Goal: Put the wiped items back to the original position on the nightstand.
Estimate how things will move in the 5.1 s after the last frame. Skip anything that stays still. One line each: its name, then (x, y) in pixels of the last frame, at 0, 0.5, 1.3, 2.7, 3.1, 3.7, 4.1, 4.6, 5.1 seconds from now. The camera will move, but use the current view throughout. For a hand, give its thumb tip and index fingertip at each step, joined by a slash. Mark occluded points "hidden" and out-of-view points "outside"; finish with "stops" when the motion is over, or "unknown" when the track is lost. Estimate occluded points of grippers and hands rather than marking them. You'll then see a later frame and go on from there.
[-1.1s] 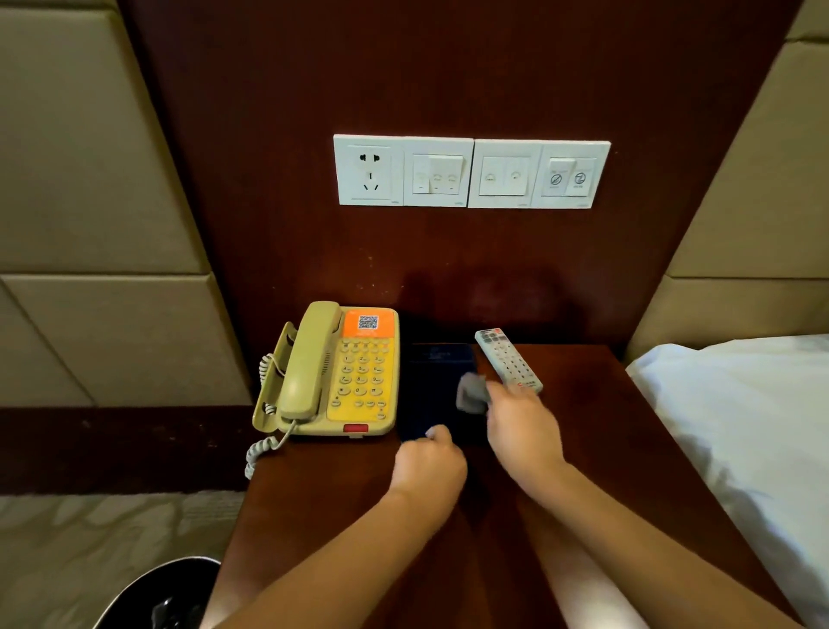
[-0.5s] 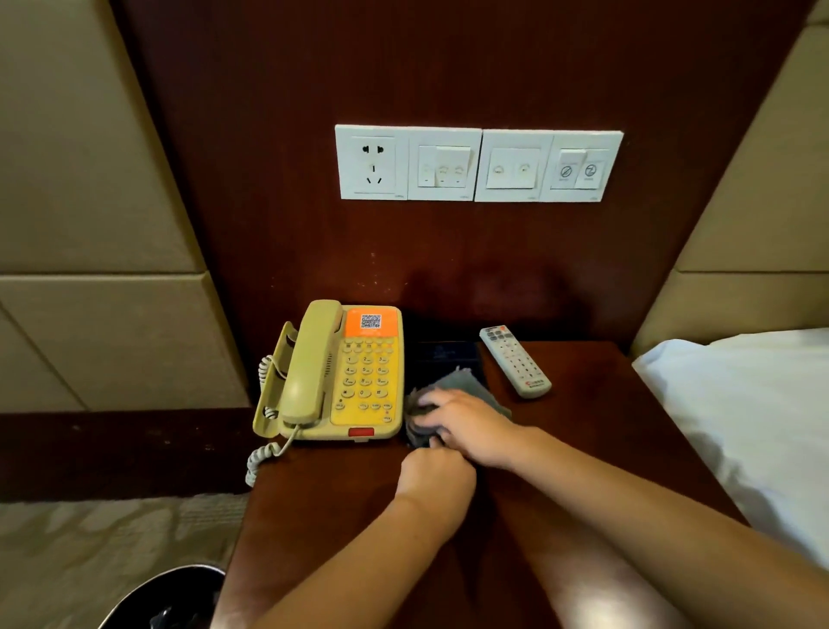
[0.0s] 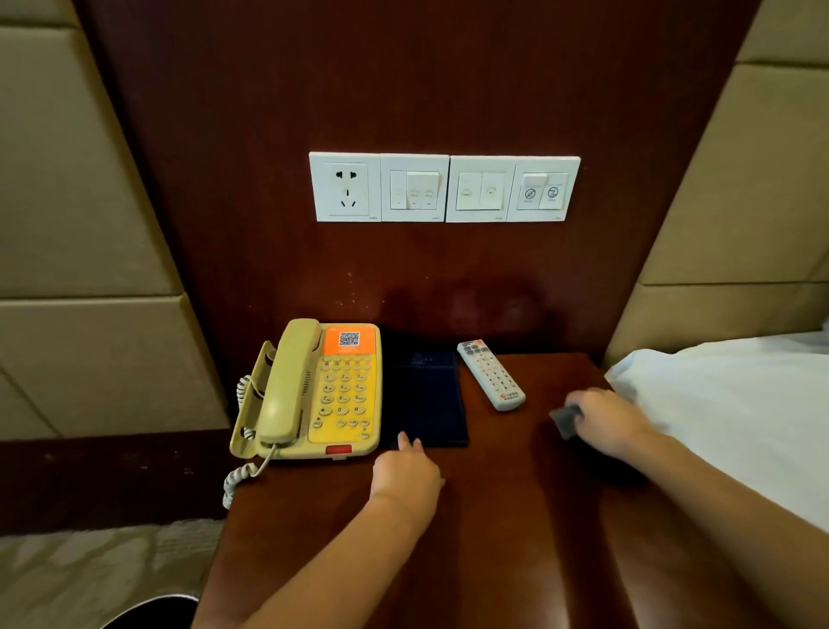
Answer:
gray cleaning cloth: (573, 424) (595, 432) (564, 438) (577, 485) hidden hidden hidden hidden hidden
white remote control: (491, 374) (483, 386) (477, 390) stops
left hand: (418, 471)/(439, 441) (433, 471)/(441, 437) (457, 441)/(441, 423) (343, 276)/(304, 238) outside/(813, 522) unknown
right hand: (570, 414)/(564, 425) (484, 412)/(484, 388) (578, 442)/(575, 429) outside (739, 370)/(753, 383) unknown

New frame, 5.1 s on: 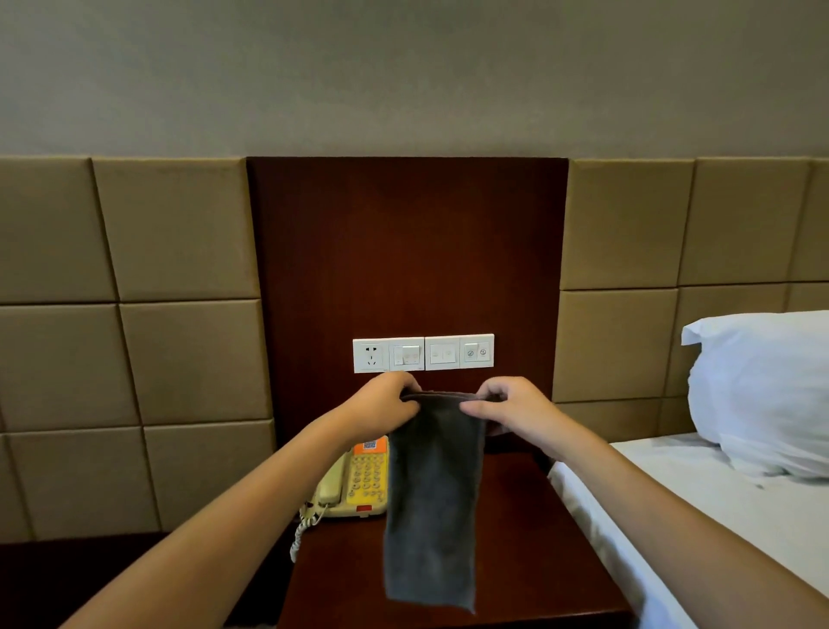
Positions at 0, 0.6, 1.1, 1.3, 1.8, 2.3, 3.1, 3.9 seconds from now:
gray cleaning cloth: (434, 497) (441, 480) (442, 435) (437, 459) (451, 441) (433, 429) (413, 440) (325, 600)
left hand: (419, 397)/(425, 396) (428, 358)/(460, 394) (416, 359)/(435, 377) (406, 385)/(425, 394) (417, 410)/(414, 370) (398, 377)/(394, 378) (376, 404)/(385, 404) (304, 565)/(303, 566)
right hand: (458, 403)/(466, 411) (462, 334)/(458, 357) (469, 351)/(447, 388) (451, 390)/(450, 385) (463, 397)/(452, 365) (458, 390)/(457, 362) (439, 389)/(443, 383) (356, 559)/(362, 550)

